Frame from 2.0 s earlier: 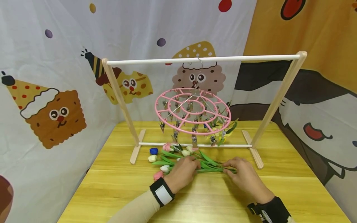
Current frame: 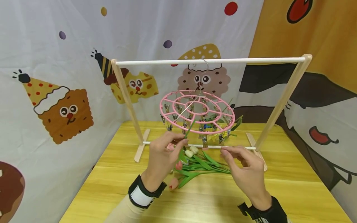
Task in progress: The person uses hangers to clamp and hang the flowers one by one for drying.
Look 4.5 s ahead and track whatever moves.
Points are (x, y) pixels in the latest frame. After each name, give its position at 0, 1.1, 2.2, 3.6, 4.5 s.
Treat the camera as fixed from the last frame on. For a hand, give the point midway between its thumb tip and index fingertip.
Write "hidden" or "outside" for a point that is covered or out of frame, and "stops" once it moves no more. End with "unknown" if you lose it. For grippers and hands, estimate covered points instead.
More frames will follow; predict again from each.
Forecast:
pink tulip: (184, 141) (192, 147) (198, 146) (203, 146) (207, 147)
left hand: (189, 141) (193, 138) (200, 140) (204, 142) (205, 146)
right hand: (225, 153) (220, 139) (216, 140) (213, 141) (217, 141)

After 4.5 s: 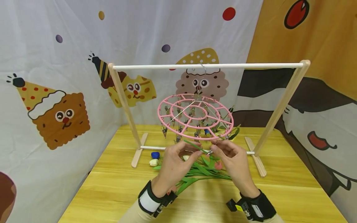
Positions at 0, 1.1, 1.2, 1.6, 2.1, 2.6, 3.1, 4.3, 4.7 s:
pink tulip: (205, 152) (222, 155) (222, 154) (225, 150) (225, 146) stops
pale pink tulip: (197, 179) (197, 179) (197, 179) (197, 179) (197, 179) (196, 178) (196, 178) (196, 162) (197, 161)
left hand: (203, 151) (196, 161) (196, 163) (197, 171) (198, 179) (197, 180) (198, 180) (195, 166) (207, 159)
right hand: (215, 146) (225, 144) (226, 144) (229, 141) (231, 139) (233, 143) (232, 160) (238, 156) (218, 154)

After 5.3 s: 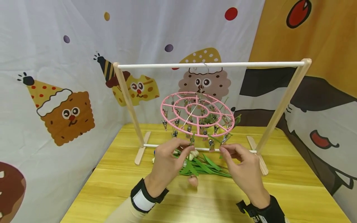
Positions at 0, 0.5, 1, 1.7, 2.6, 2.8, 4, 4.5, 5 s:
pale pink tulip: (190, 155) (193, 155) (197, 152) (201, 147) (199, 144) (199, 144) (205, 146) (212, 147) (215, 147)
left hand: (195, 148) (191, 142) (195, 140) (197, 139) (196, 140) (196, 140) (195, 149) (194, 156) (195, 163)
right hand: (224, 150) (215, 146) (212, 143) (216, 140) (215, 141) (215, 141) (219, 142) (224, 140) (227, 138)

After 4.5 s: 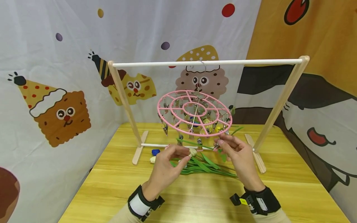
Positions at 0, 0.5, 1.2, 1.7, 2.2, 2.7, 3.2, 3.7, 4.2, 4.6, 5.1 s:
light blue tulip: hidden hidden hidden (202, 169) (202, 169) (204, 167) (199, 164) (197, 165) (176, 156) (164, 147) (162, 147)
left hand: (192, 156) (193, 162) (193, 166) (200, 168) (207, 168) (206, 168) (199, 162) (198, 167) (177, 159) (167, 150) (167, 148)
right hand: (222, 139) (225, 137) (229, 133) (234, 138) (234, 157) (229, 171) (230, 169) (219, 169) (200, 158) (187, 154) (191, 152)

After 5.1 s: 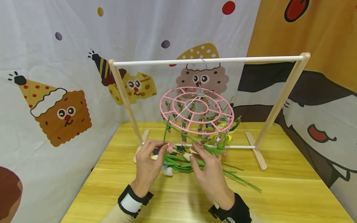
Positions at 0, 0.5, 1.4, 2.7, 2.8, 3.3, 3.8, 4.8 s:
light blue tulip: (164, 146) (166, 146) (180, 149) (194, 149) (195, 149) (201, 150) (203, 149) (211, 148)
left hand: (169, 147) (171, 148) (184, 149) (194, 147) (194, 147) (200, 147) (202, 147) (198, 154)
right hand: (193, 150) (200, 145) (209, 139) (210, 139) (209, 140) (211, 142) (210, 142) (217, 140)

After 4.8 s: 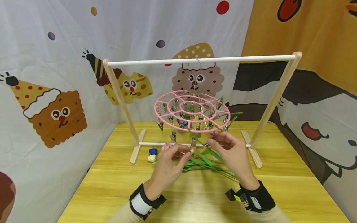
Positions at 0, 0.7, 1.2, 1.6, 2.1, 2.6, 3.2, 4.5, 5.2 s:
light blue tulip: (206, 147) (213, 143) (219, 141) (223, 138) (224, 133) (222, 137) stops
dark blue flower: (156, 152) (156, 152) (156, 152) (156, 152) (156, 152) (156, 152) (157, 152) (195, 153) (187, 152)
left hand: (193, 153) (187, 158) (188, 160) (191, 163) (201, 165) (203, 163) (205, 159) (202, 147) (192, 137)
right hand: (212, 139) (220, 135) (225, 132) (227, 128) (230, 125) (235, 136) (232, 161) (225, 145) (220, 144)

